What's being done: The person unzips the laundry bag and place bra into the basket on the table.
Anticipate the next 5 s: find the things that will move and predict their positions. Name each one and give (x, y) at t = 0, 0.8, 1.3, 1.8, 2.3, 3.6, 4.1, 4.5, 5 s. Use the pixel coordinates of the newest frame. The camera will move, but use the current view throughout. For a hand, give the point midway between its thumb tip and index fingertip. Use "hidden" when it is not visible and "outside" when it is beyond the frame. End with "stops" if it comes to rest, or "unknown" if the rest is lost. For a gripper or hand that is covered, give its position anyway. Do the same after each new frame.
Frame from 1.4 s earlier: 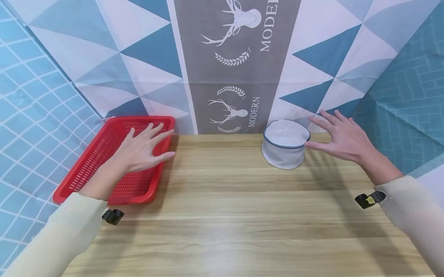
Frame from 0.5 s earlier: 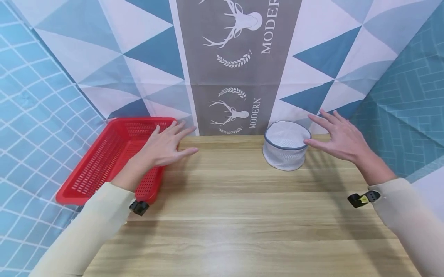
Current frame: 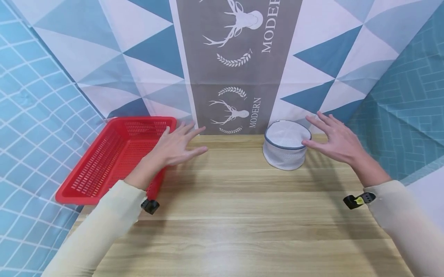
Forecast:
left hand: (200, 138) (213, 136) (223, 135) unknown

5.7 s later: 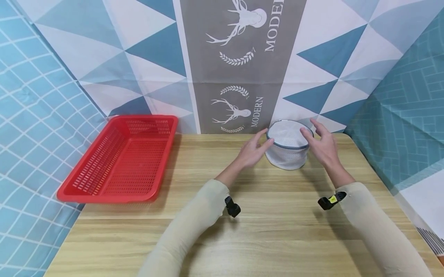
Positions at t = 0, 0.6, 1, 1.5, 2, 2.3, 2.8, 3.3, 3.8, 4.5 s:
left hand: (267, 132) (269, 132) (268, 132) (269, 134) (271, 140) (272, 142) stops
right hand: (305, 122) (306, 123) (306, 124) (306, 126) (301, 130) (302, 131) stops

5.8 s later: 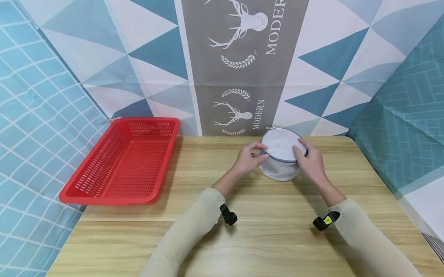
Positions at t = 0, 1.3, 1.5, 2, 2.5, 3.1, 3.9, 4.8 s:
white mesh laundry bag: (281, 153) (280, 154) (279, 154) (279, 155) (276, 156) (273, 157) (266, 158) (263, 161)
left hand: (265, 153) (264, 149) (263, 148) (263, 149) (261, 150) (257, 152) (251, 153) (247, 155)
right hand: (295, 141) (294, 139) (293, 139) (293, 140) (290, 142) (286, 144) (279, 146) (275, 149)

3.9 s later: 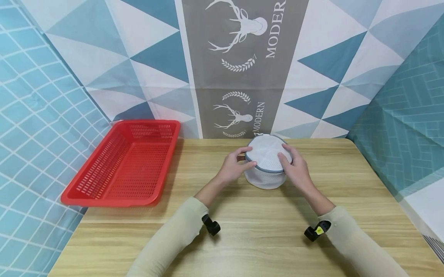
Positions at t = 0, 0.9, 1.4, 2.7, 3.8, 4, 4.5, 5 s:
white mesh laundry bag: (266, 160) (264, 162) (261, 164) (256, 170) stops
left hand: (251, 155) (247, 157) (245, 160) (239, 166) (235, 163) (232, 159) (234, 161) (232, 166)
right hand: (279, 148) (275, 150) (273, 153) (266, 157) (265, 159) (264, 160) (260, 167) (260, 166)

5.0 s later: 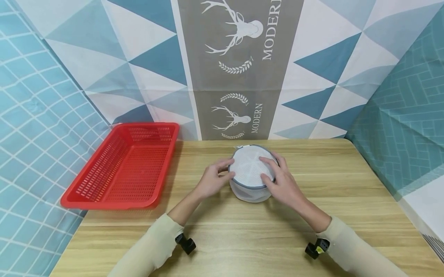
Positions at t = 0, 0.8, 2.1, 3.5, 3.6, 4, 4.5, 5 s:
right hand: (258, 167) (259, 167) (258, 169) (252, 176) stops

